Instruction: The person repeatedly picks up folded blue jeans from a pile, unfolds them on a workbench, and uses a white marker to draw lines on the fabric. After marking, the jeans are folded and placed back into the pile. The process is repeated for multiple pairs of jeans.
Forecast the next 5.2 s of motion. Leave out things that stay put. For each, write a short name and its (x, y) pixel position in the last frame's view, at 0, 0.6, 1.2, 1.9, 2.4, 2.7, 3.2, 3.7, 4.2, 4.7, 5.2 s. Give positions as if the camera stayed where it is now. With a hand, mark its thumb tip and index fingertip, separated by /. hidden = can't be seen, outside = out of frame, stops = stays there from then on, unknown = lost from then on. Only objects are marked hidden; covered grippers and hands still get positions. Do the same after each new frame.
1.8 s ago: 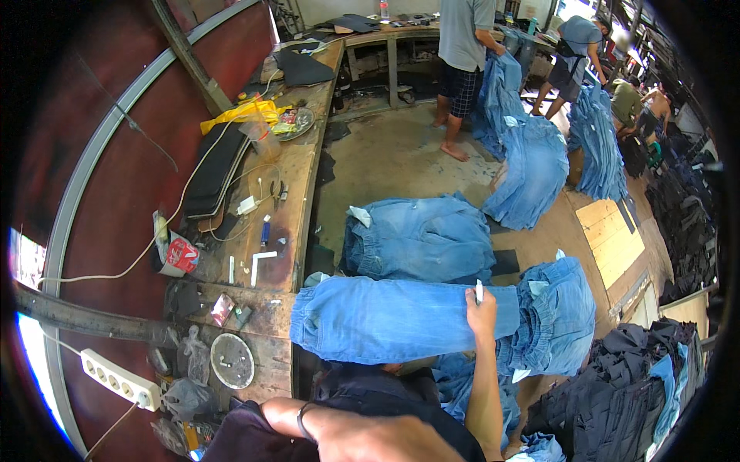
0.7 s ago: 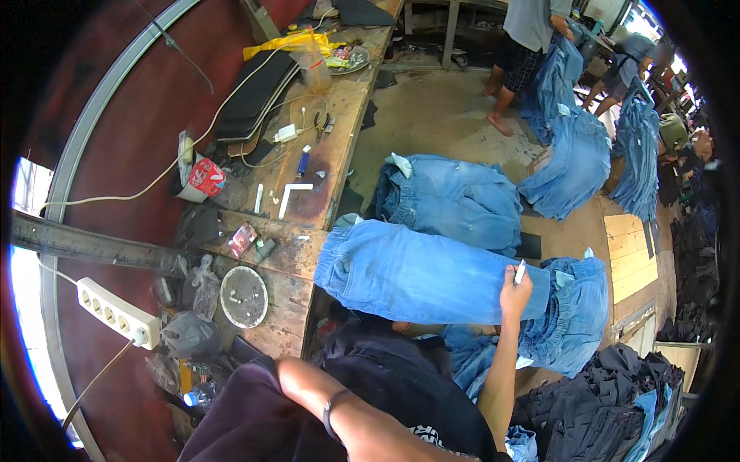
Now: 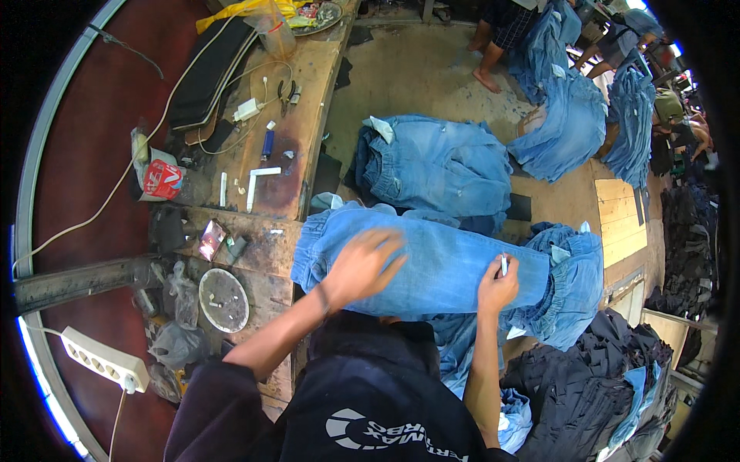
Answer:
light blue jeans with elastic waistband: (419, 266) (413, 265) (409, 262) stops
white marker-like hand tool: (504, 267) (502, 274) (504, 270) (390, 296) (396, 287) (399, 281) (398, 286) (401, 300) (401, 289) (405, 286) (399, 303)
left hand: (406, 261)/(406, 238) (448, 213)/(414, 217) (447, 208)/(421, 211) (454, 202)/(432, 205) (454, 201)/(440, 201) (456, 199)/(442, 198) (454, 196)/(445, 192) stops
right hand: (499, 259)/(502, 258) (500, 264)/(505, 265) (500, 257)/(504, 260) (390, 297)/(393, 283) (392, 281)/(400, 264) (396, 278)/(402, 262) (395, 285)/(399, 266) (396, 296)/(403, 278) (396, 289)/(403, 271) (398, 286)/(406, 268) (395, 296)/(402, 277)

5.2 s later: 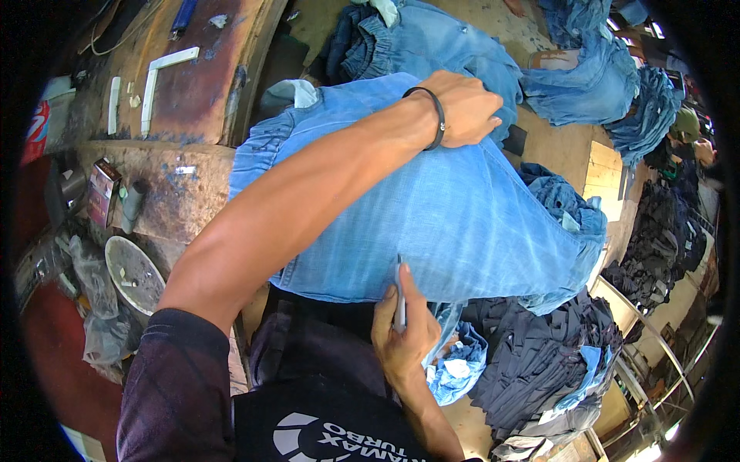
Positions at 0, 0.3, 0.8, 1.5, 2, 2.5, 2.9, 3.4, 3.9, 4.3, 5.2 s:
white marker-like hand tool: (400, 297) (411, 256) (413, 257) (408, 271) (408, 270) (415, 262) (419, 255) (418, 256) (410, 264) (414, 259) (419, 265)
right hand: (393, 280)/(410, 256) (402, 252)/(417, 227) (406, 252)/(420, 228) (401, 266)/(416, 241) (399, 268)/(417, 243) (405, 265)/(419, 241) (409, 252)/(425, 227) (411, 255)/(425, 231) (402, 258)/(417, 232) (402, 258)/(413, 234) (408, 260)/(422, 233)

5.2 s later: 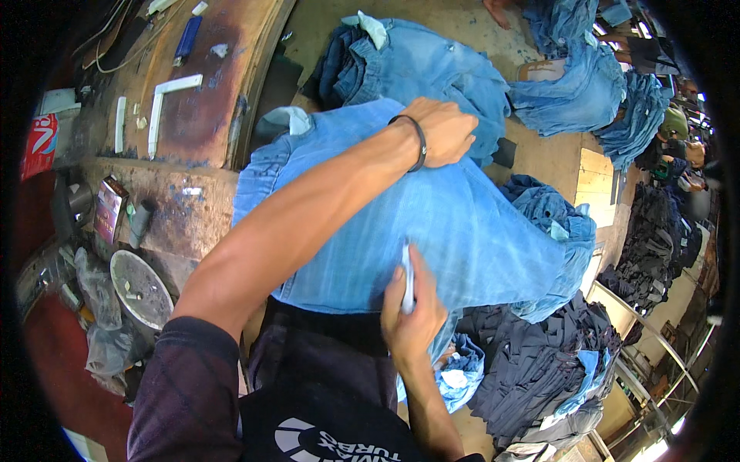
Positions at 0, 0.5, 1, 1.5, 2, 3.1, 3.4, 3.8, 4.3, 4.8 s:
light blue jeans with elastic waistband: (395, 218) (395, 221) (394, 220) (393, 221) (393, 238) (421, 249) (415, 240) (412, 235) (406, 234) (403, 236)
white marker-like hand tool: (408, 277) (395, 305) (398, 299) (400, 300) (510, 291) (459, 309) (461, 283) (453, 275) (458, 265) (445, 299)
left hand: (470, 139)/(457, 135) (470, 136)/(455, 134) (470, 137)/(455, 135) (469, 137)/(453, 135) (470, 170)/(457, 150) (473, 225)/(436, 199) (483, 208)/(445, 190) (488, 201)/(454, 184) (485, 197)/(462, 184) (487, 193)/(458, 178)
right hand: (398, 273)/(410, 249) (385, 301)/(396, 280) (391, 296)/(404, 273) (391, 300)/(403, 279) (497, 286)/(514, 271) (453, 306)/(463, 292) (452, 278)/(467, 262) (445, 272)/(459, 253) (450, 258)/(462, 240) (437, 294)/(449, 275)

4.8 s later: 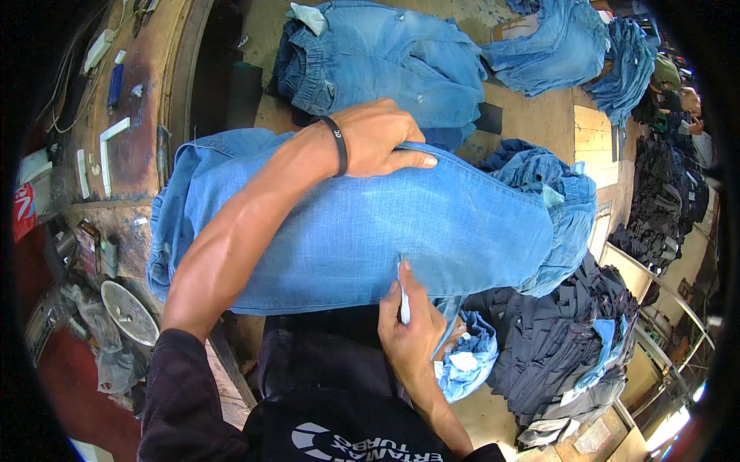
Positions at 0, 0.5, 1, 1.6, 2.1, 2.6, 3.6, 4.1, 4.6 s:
white marker-like hand tool: (404, 292) (412, 250) (415, 249) (414, 251) (415, 259) (416, 262) (417, 273) (426, 253) (426, 252)
right hand: (395, 286)/(405, 265) (404, 250)/(415, 225) (406, 245)/(417, 220) (405, 258)/(414, 236) (406, 261)/(418, 237) (407, 264)/(418, 240) (409, 268)/(421, 243) (416, 246)/(425, 224) (416, 254)/(428, 230)

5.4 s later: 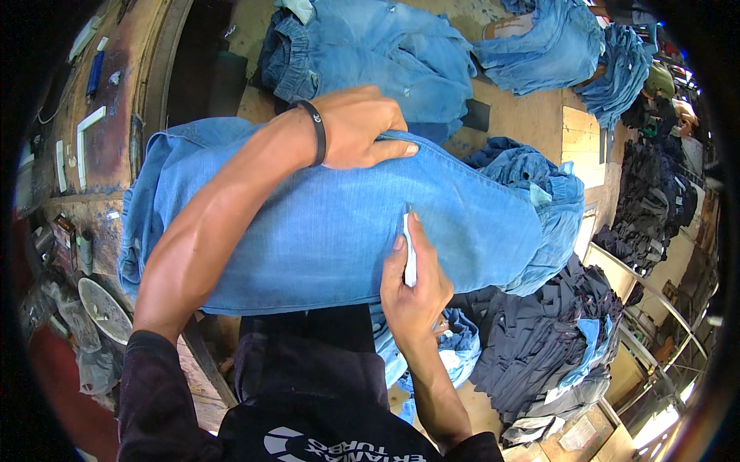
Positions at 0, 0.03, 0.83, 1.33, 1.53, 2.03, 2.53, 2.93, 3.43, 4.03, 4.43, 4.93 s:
light blue jeans with elastic waistband: (331, 222) (330, 221) (331, 224) (330, 224) (331, 224) (331, 221) (344, 218) (350, 208) (368, 208) (339, 204) stops
white marker-like hand tool: (409, 248) (409, 248) (413, 271) (415, 268) (415, 242) (455, 250) (461, 236) (459, 235) (455, 242) (485, 229) (479, 234) (490, 247)
left hand: (412, 152)/(378, 143) (411, 152)/(378, 144) (410, 150)/(384, 142) (408, 148)/(383, 140) (407, 149)/(381, 143) (387, 136)/(351, 127) (148, 191)/(136, 192) (171, 197)/(152, 205) (208, 245)/(235, 236) unknown
right hand: (401, 242)/(414, 214) (400, 246)/(413, 218) (398, 266)/(414, 242) (402, 263)/(418, 238) (404, 244)/(420, 217) (445, 258)/(442, 246) (453, 241)/(444, 237) (451, 241)/(441, 236) (452, 250)/(438, 244) (475, 230)/(488, 217) (476, 232)/(504, 216) (594, 101)/(625, 87)

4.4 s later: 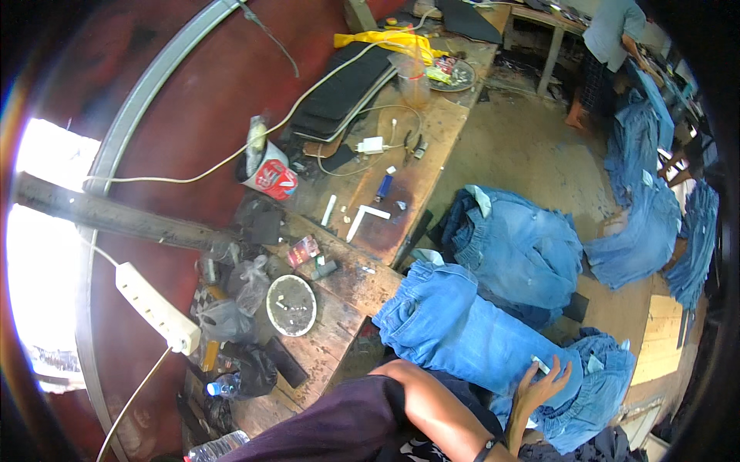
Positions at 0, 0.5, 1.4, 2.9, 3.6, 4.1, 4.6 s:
right hand: (540, 365)/(558, 357) (592, 287)/(609, 277) (551, 101)/(547, 74) (537, 92)/(532, 70) (560, 129)/(560, 104) (576, 177)/(583, 157) (600, 182)/(607, 169)

